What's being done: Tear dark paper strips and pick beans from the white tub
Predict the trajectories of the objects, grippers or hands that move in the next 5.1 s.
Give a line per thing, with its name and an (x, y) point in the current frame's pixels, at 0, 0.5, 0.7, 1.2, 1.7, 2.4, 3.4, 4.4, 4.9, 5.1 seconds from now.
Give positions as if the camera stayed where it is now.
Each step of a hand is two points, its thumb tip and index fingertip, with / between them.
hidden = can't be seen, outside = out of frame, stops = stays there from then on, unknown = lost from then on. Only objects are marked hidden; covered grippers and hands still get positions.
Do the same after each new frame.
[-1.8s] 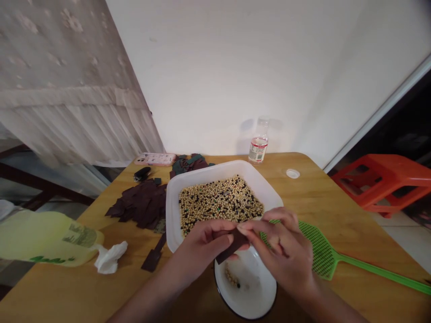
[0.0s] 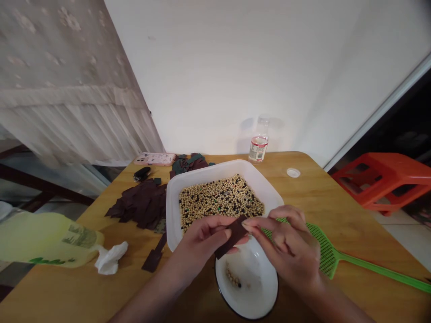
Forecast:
dark brown paper strip: (232, 236) (232, 236) (233, 237) (233, 237) (236, 236) (238, 244) (239, 228) (241, 231) (243, 236) (243, 239)
left hand: (239, 230)/(242, 224) (238, 230)/(243, 223) (238, 229)/(242, 222) (238, 230)/(242, 222) (239, 242)/(246, 219) (241, 248)/(247, 226) (238, 238)/(241, 218) (241, 239)/(244, 222) (244, 244)/(254, 233) (245, 244)/(254, 232)
right hand: (251, 226)/(258, 244) (251, 228)/(257, 245) (249, 229)/(254, 246) (250, 229)/(255, 249) (251, 227)/(255, 244) (247, 230)/(264, 249) (255, 222)/(257, 224) (251, 229)/(250, 232) (249, 229)/(252, 243) (246, 227)/(244, 229)

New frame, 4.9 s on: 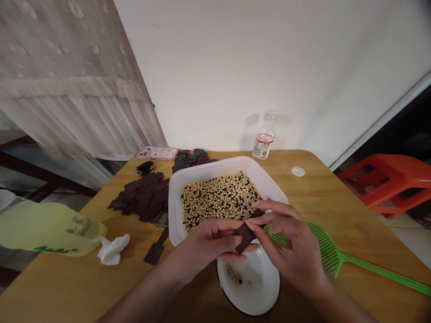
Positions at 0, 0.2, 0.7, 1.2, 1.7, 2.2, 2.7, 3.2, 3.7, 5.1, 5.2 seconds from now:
dark brown paper strip: (246, 232) (246, 235) (246, 238) (248, 235) (246, 227) (248, 232) (245, 223) (246, 220) (220, 203) (139, 223) (139, 223)
left hand: (247, 241)/(258, 230) (248, 241)/(258, 229) (251, 241)/(261, 228) (249, 240)/(259, 227) (246, 235)/(255, 225) (247, 238)/(256, 228) (245, 235)/(255, 221) (242, 229)/(249, 217) (206, 204)/(223, 199) (125, 281)/(128, 263) (129, 280)/(133, 263)
right hand: (252, 226)/(256, 240) (250, 224)/(248, 226) (252, 228)/(253, 239) (255, 226)/(257, 243) (261, 222)/(274, 247) (260, 220)/(266, 224) (257, 224)/(259, 236) (295, 198)/(321, 209) (280, 236)/(291, 228) (226, 192)/(224, 184) (218, 192)/(218, 184)

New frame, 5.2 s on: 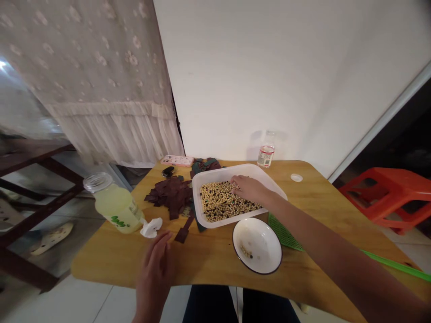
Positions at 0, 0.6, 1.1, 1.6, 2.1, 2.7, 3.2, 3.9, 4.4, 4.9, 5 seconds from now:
right hand: (231, 190)/(230, 184) (216, 212)/(215, 205) (213, 199)/(212, 195) (248, 197)/(246, 194) (216, 207)/(224, 210) (212, 185)/(211, 199) (234, 182)/(236, 185) (224, 196)/(225, 195) unknown

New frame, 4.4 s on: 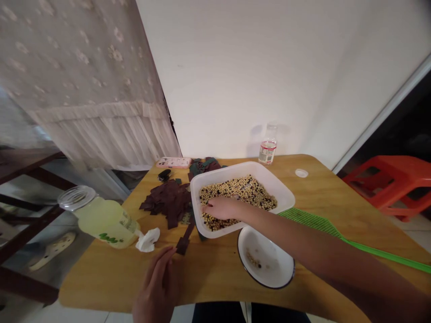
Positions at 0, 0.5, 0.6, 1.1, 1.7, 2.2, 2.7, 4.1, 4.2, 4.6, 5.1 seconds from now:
handful of yellow and black beans: hidden (225, 206) (229, 204) hidden hidden hidden (225, 208) (252, 168) (251, 169) (251, 170) (254, 170)

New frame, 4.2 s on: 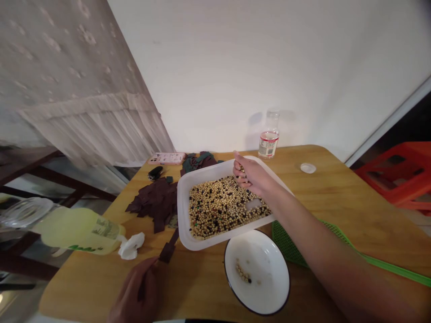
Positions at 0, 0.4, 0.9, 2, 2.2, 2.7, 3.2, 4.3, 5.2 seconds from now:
right hand: (232, 150)/(239, 167) (231, 150)/(238, 167) (235, 148)/(242, 168) (232, 150)/(239, 166) (232, 151)/(238, 167) (230, 153)/(238, 168) (229, 155)/(236, 169) (228, 177)/(228, 177) (211, 217)/(219, 215)

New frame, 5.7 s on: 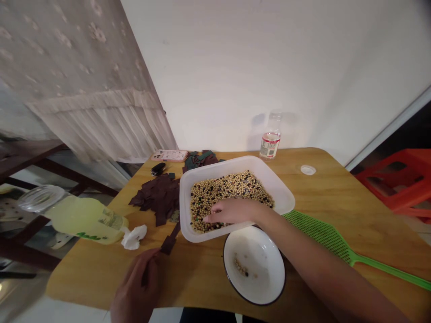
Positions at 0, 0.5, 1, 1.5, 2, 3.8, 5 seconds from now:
right hand: (203, 224)/(222, 224) (226, 160)/(240, 173) (231, 156)/(242, 168) (226, 162)/(234, 173) (221, 171)/(228, 181) (203, 188)/(204, 182) (190, 215)/(200, 217)

